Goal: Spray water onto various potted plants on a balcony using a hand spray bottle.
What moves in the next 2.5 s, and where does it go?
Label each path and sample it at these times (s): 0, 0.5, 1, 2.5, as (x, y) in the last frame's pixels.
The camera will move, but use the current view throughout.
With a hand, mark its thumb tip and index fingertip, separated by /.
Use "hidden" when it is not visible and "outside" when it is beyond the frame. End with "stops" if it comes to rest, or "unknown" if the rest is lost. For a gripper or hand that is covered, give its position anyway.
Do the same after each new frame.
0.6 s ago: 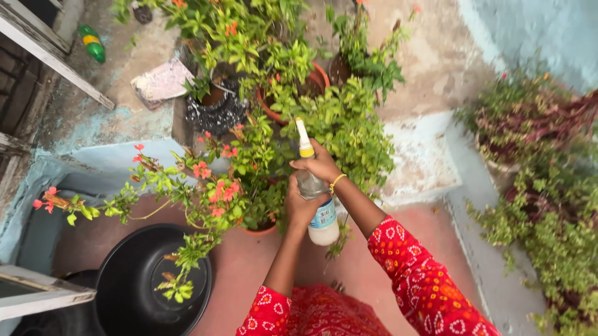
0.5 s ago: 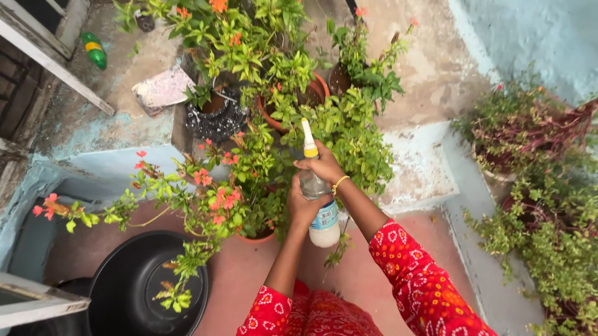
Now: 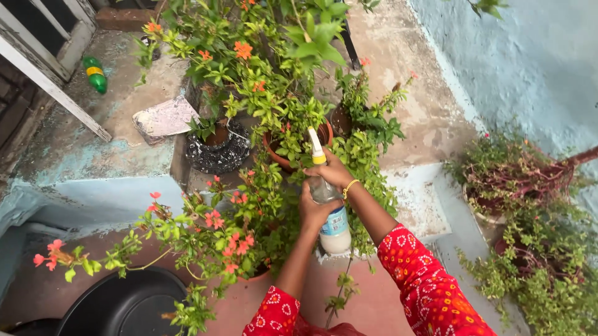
clear spray bottle with white and yellow nozzle: (328, 198) (314, 156) (299, 150) (329, 203)
left hand: (341, 201)/(318, 181) (328, 160)/(301, 141) (311, 149)/(284, 130) (339, 203)/(313, 185)
right hand: (306, 171)/(311, 154) (290, 133)/(294, 113) (269, 128)/(274, 102) (299, 183)/(298, 162)

